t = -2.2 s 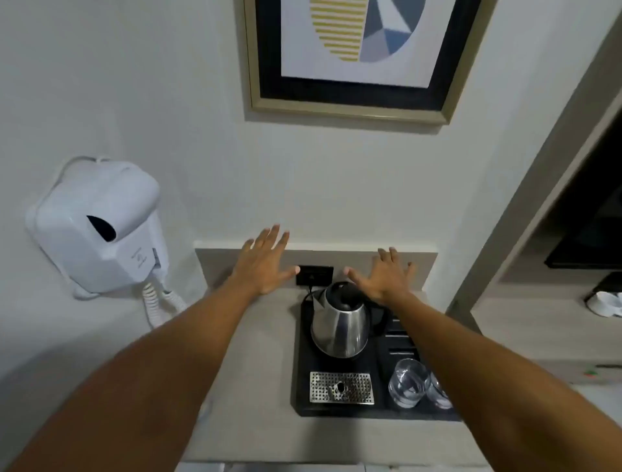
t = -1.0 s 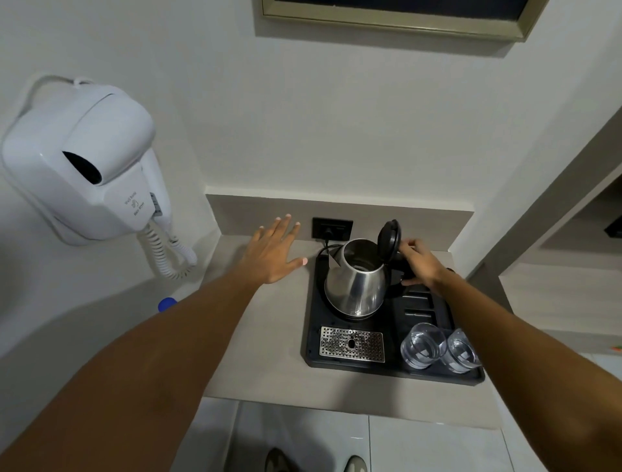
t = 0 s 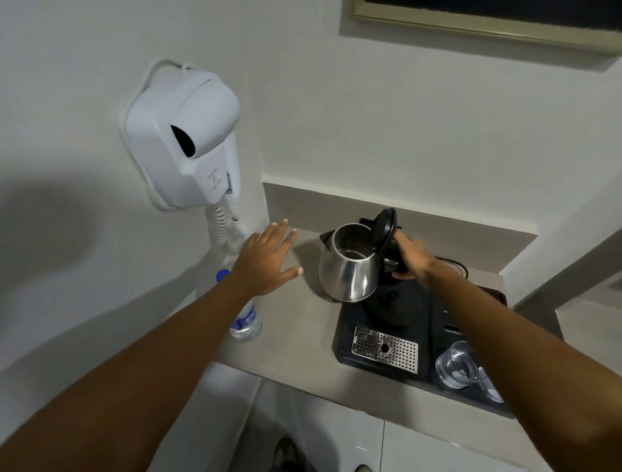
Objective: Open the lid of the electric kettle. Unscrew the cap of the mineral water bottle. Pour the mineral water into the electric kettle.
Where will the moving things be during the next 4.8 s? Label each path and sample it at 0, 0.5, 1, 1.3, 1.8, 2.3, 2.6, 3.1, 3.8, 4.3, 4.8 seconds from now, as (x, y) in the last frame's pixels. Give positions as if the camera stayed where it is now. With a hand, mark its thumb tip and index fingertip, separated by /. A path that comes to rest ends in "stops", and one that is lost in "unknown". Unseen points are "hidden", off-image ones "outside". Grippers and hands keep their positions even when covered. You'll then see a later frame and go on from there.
steel electric kettle: (351, 263) (303, 275) (302, 279) (302, 280) (301, 278) (303, 277) (303, 278) (303, 277) (311, 277) stops
clear water bottle with blue label: (242, 315) (242, 315) (242, 315) (242, 315) (242, 315) (242, 315) (240, 310) (248, 302) (264, 322) stops
blue bottle cap: (223, 275) (224, 276) (225, 278) (222, 277) (292, 346) (286, 338) stops
left hand: (299, 267)/(292, 230) (256, 276)/(249, 248) (239, 281)/(233, 260) (227, 281)/(219, 267) (290, 348)/(290, 334) (267, 336)/(236, 331) (264, 310)/(229, 295) (267, 307)/(245, 289) (282, 330)/(269, 313) (285, 329)/(267, 310) (282, 331)/(265, 310)
right hand: (388, 226)/(381, 244) (329, 242)/(330, 257) (331, 245)/(330, 261) (331, 246)/(330, 260) (331, 247)/(329, 260) (332, 248)/(330, 261) (332, 248)/(331, 261) (332, 247)/(332, 261) (331, 247)/(332, 267) stops

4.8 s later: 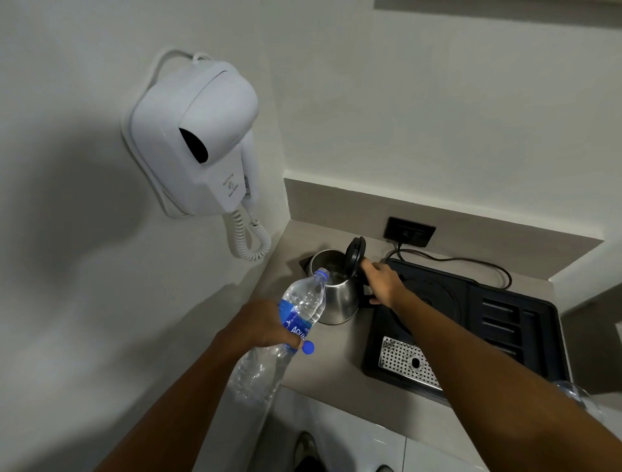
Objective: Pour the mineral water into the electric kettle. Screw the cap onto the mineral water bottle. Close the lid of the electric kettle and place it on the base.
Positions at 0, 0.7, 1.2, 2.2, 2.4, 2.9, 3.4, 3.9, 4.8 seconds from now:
steel electric kettle: (335, 287) (328, 287) (328, 286) (327, 286) (328, 287) (329, 287) (334, 284) (334, 289) (386, 280)
clear water bottle with blue label: (284, 332) (274, 307) (259, 314) stops
blue bottle cap: (308, 347) (308, 347) (308, 347) (245, 278) (251, 281) (251, 285) stops
left hand: (304, 349)/(286, 324) (291, 323)/(274, 299) (286, 332)/(244, 310) (242, 282)/(239, 268) (249, 287)/(245, 276) (256, 290)/(250, 276) (328, 292)/(320, 250) (335, 294)/(322, 259) (380, 265)/(375, 244)
right hand: (359, 256)/(359, 275) (359, 255)/(358, 272) (358, 256)/(357, 268) (358, 256)/(357, 268) (360, 256)/(360, 264) (360, 258)/(371, 253) (332, 254)/(362, 256) (327, 264)/(361, 260) (409, 268)/(413, 259)

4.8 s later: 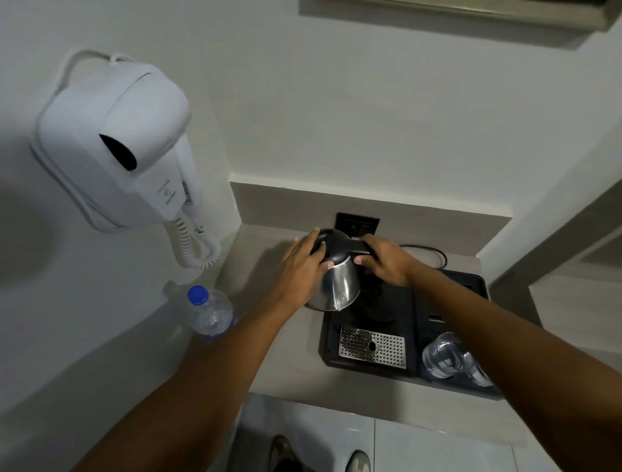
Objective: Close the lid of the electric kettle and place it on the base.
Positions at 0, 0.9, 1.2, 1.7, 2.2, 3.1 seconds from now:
steel electric kettle: (335, 272) (393, 275) (400, 280) (395, 275) (394, 282) (396, 286)
left hand: (328, 259)/(322, 239) (395, 264)/(390, 250) (399, 274)/(393, 260) (401, 267)/(388, 240) (406, 275)/(393, 238) (407, 278)/(395, 243)
right hand: (355, 259)/(358, 251) (422, 264)/(422, 253) (430, 269)/(424, 256) (418, 263)/(418, 250) (418, 271)/(415, 258) (443, 256)/(433, 267)

